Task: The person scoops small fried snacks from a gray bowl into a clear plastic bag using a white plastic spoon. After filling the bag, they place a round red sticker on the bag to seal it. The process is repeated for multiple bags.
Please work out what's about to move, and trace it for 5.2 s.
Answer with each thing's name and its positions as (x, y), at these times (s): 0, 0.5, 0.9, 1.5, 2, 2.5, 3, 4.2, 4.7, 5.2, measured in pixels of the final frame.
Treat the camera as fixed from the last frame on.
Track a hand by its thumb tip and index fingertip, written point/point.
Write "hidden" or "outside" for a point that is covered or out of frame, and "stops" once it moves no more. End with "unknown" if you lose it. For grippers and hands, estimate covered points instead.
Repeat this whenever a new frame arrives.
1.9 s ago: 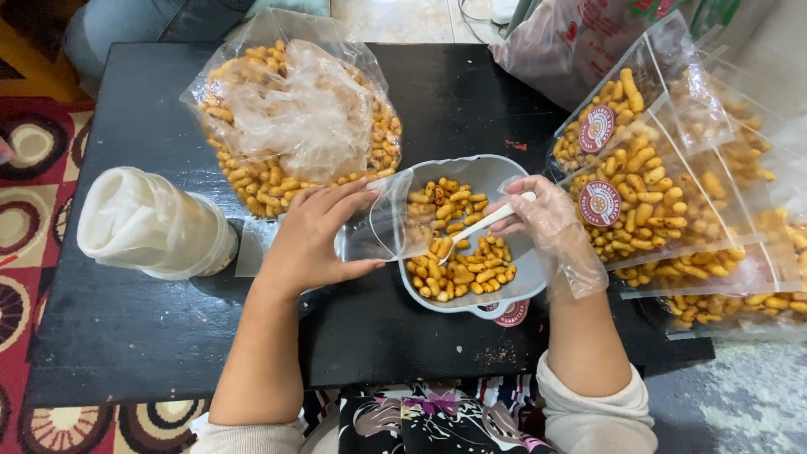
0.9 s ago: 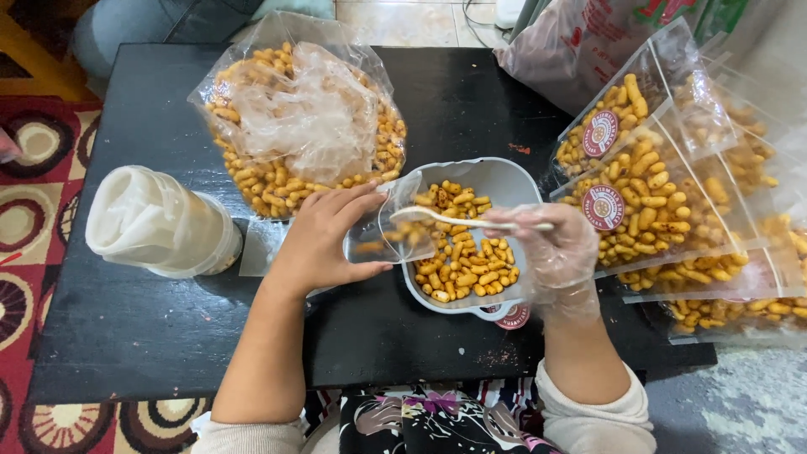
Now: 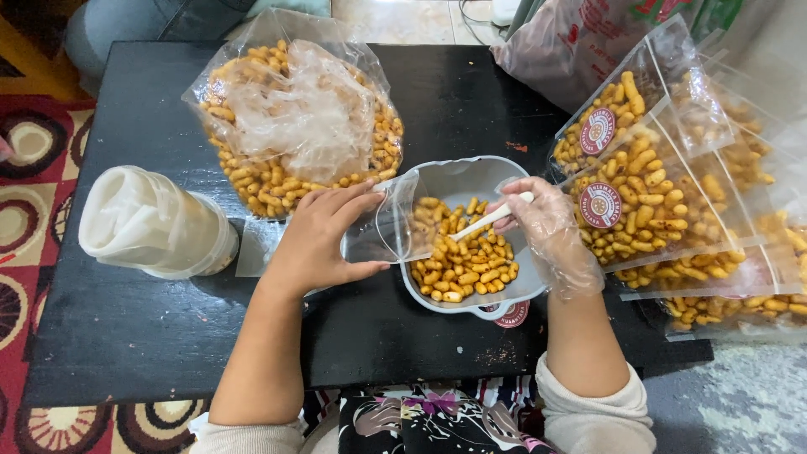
white plastic spoon: (479, 224) (478, 224) (510, 202) (511, 200) (520, 220) (482, 226) (483, 221) (517, 181) (485, 222) (478, 224)
right hand: (510, 198)/(503, 190) (519, 195)/(515, 185) (575, 181)/(575, 171) (591, 204)/(581, 195) (549, 180)/(545, 174) (512, 197)/(505, 190) (527, 190)/(521, 183) (559, 174)/(554, 171) (517, 193)/(510, 189) (518, 194)/(510, 186)

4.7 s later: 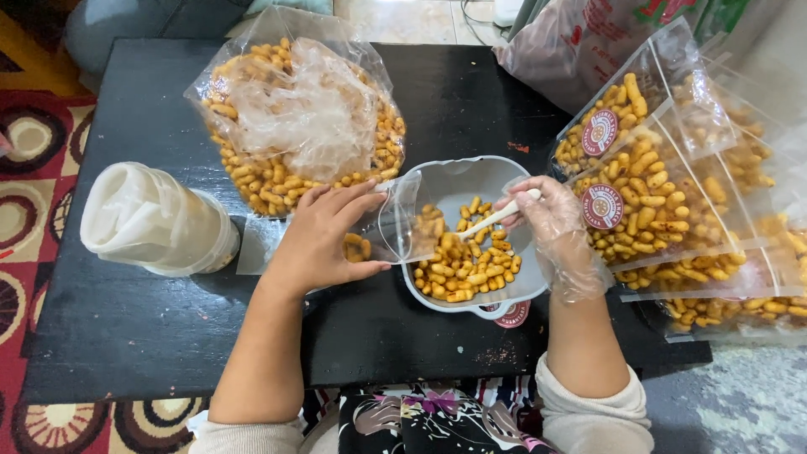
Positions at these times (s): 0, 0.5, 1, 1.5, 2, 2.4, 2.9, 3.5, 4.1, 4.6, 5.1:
white plastic spoon: (487, 222) (480, 223) (511, 202) (453, 218) (541, 207) (497, 227) (478, 227) (510, 205) (446, 225) (514, 186) (481, 231)
right hand: (519, 193)/(513, 189) (520, 194)/(513, 186) (583, 181)/(581, 172) (507, 227)/(499, 224) (581, 188)/(582, 179) (522, 192)/(517, 185) (513, 197)/(507, 193) (582, 181)/(580, 173) (509, 238)/(501, 234) (546, 174)/(543, 174) (510, 200)/(503, 197)

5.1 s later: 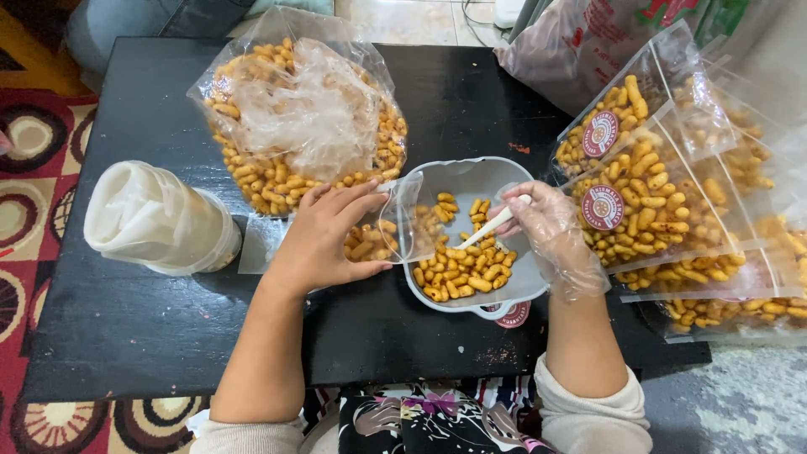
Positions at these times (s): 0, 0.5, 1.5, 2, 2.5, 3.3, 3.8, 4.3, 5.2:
white plastic spoon: (483, 231) (480, 229) (461, 215) (533, 218) (486, 233) (512, 207) (463, 214) (522, 194) (487, 232)
small clear plastic bag: (371, 232) (365, 229) (369, 232) (371, 232) (372, 232) (366, 231) (367, 227) (336, 221) (367, 232)
left hand: (386, 268)/(387, 198) (380, 264)/(380, 195) (389, 267)/(386, 194) (388, 270)/(388, 197) (387, 270)/(389, 197) (382, 265)/(383, 193) (388, 264)/(383, 188) (328, 247)/(329, 155) (383, 269)/(387, 198)
right hand: (512, 200)/(505, 197) (524, 194)/(518, 185) (527, 235)/(518, 232) (566, 184)/(557, 185) (512, 201)/(504, 198) (582, 179)/(579, 171) (544, 225)/(541, 220) (578, 187)/(577, 182) (521, 196)/(516, 189)

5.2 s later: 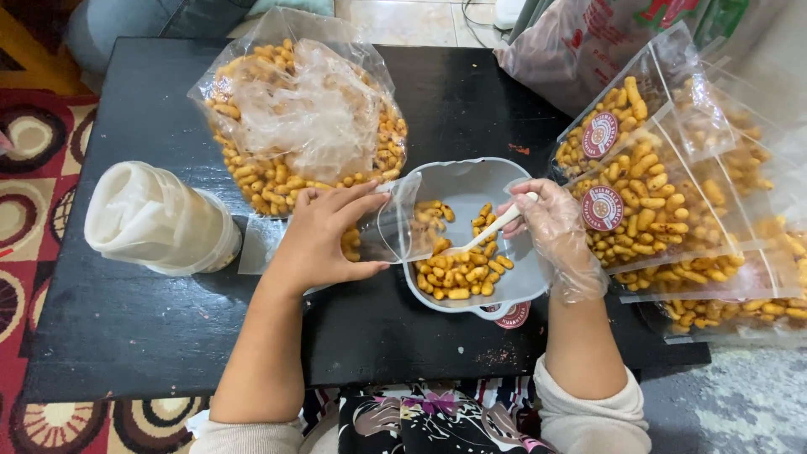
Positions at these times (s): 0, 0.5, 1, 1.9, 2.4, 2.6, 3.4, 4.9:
white plastic spoon: (487, 232) (479, 231) (509, 208) (535, 211) (496, 234) (480, 233) (515, 214) (500, 201)
right hand: (521, 197)/(516, 189) (524, 195)/(518, 185) (579, 180)/(578, 172) (564, 184)/(565, 183) (517, 199)/(511, 194) (515, 200)/(508, 195) (571, 180)/(567, 173) (543, 180)/(540, 178)

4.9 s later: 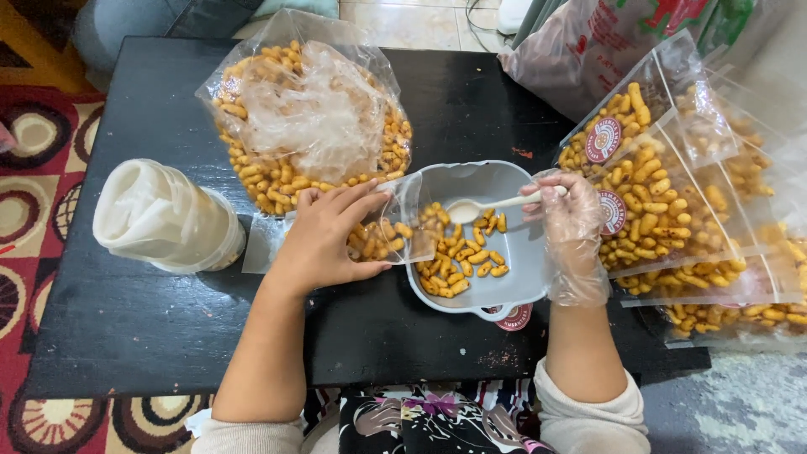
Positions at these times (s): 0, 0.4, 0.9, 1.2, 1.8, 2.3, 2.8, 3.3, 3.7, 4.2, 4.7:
white plastic spoon: (504, 203) (483, 241) (488, 234) (512, 211) (538, 200) (526, 236) (475, 232) (517, 209) (458, 220) (512, 193) (487, 239)
right hand: (547, 183)/(544, 181) (513, 207)/(505, 202) (538, 196)/(530, 189) (582, 185)/(582, 177) (603, 201)/(601, 190) (550, 199)/(544, 192) (517, 203)/(511, 196) (584, 189)/(583, 179) (520, 233)/(516, 229) (555, 182)/(549, 180) (519, 208)/(512, 203)

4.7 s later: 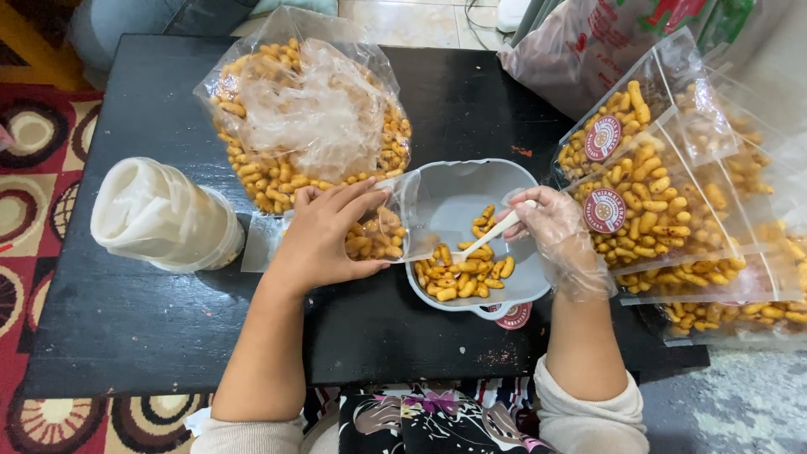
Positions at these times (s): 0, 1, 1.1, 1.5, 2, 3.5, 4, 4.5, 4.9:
white plastic spoon: (487, 237) (498, 204) (477, 203) (485, 208) (542, 208) (495, 211) (492, 206) (484, 204) (489, 248)
right hand: (519, 207)/(512, 201) (567, 186)/(567, 179) (542, 193)/(537, 188) (583, 234)/(561, 212) (585, 178)/(581, 179) (564, 194)/(564, 186) (572, 210)/(569, 213) (524, 201)/(524, 193) (521, 221)/(514, 214)

